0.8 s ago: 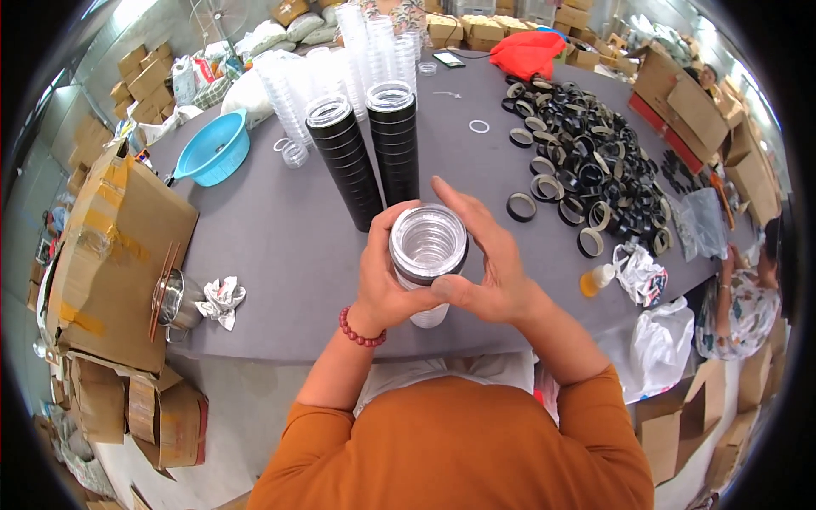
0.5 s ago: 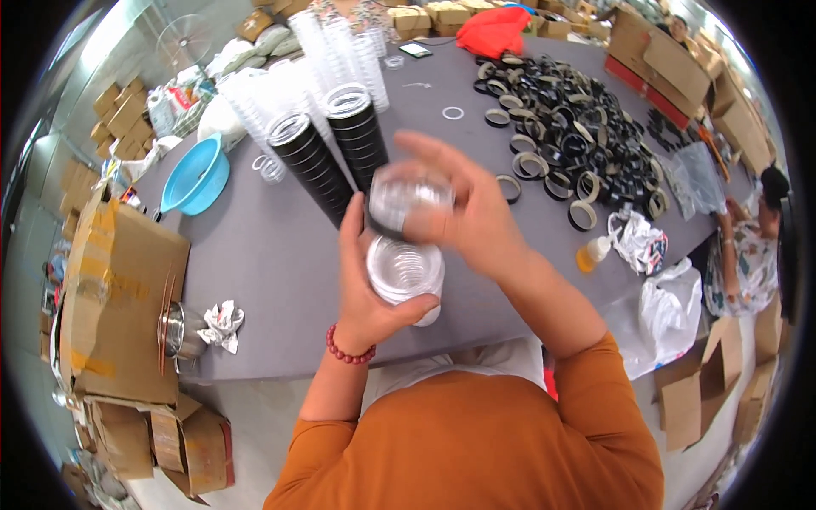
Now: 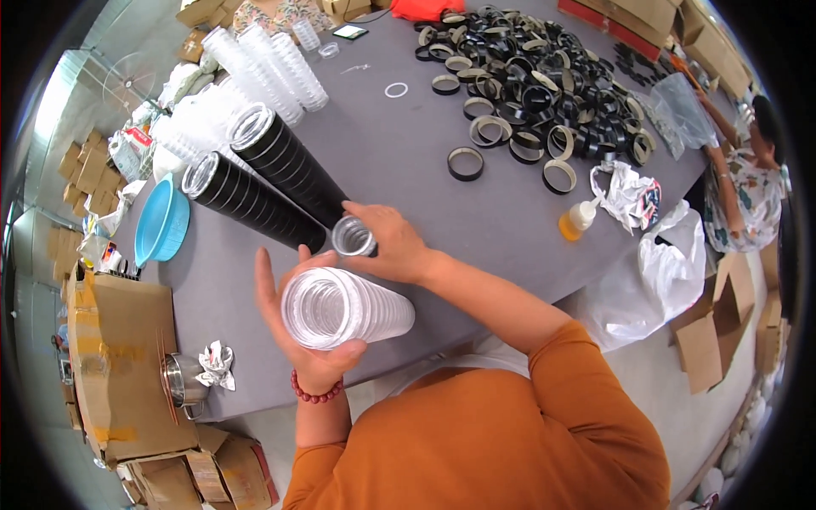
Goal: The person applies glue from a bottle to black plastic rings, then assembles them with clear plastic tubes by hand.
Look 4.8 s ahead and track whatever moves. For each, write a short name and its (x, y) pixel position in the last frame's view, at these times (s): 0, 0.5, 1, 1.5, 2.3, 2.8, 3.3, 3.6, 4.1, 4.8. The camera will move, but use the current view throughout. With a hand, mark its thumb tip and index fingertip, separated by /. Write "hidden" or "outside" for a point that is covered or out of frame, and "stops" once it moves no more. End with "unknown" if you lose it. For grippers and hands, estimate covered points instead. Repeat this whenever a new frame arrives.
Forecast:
stack of clear plastic tubes: (354, 310) (352, 312) (305, 342) (257, 418) (282, 388) (279, 363) (265, 330) (262, 321) (317, 357) (340, 305)
black plastic ring: (465, 163) (460, 164) (394, 166) (300, 309) (315, 311) (325, 309) (332, 308) (333, 299) (332, 311) (351, 236)
short clear plastic tube: (319, 307) (319, 308) (325, 300) (294, 325) (317, 311) (323, 307) (326, 309) (327, 299) (328, 306) (349, 235)
left hand: (371, 340)/(260, 247) (370, 340)/(262, 251) (380, 335)/(282, 238) (291, 363)/(252, 243) (325, 333)/(292, 247) (342, 338)/(304, 252) (359, 341)/(314, 260) (360, 337)/(314, 258) (395, 328)/(302, 250) (387, 344)/(280, 266)
right hand: (348, 261)/(349, 202) (448, 180)/(468, 141) (393, 196)/(411, 123) (335, 343)/(305, 204) (347, 351)/(316, 226) (352, 348)/(334, 237) (356, 346)/(335, 256) (357, 332)/(336, 252) (340, 344)/(311, 244) (349, 260)/(341, 205)

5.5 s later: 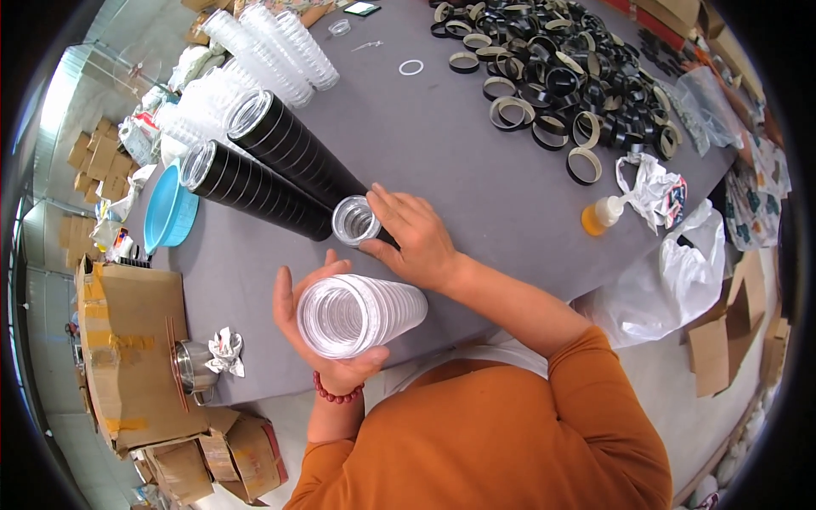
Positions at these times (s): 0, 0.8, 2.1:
stack of clear plastic tubes: (366, 312) (333, 306) (270, 303)
left hand: (393, 353)/(277, 267) (382, 313)/(304, 256) (496, 305)/(488, 263)
right hand: (366, 247)/(373, 196) (388, 322)/(367, 290) (624, 251)/(638, 241)

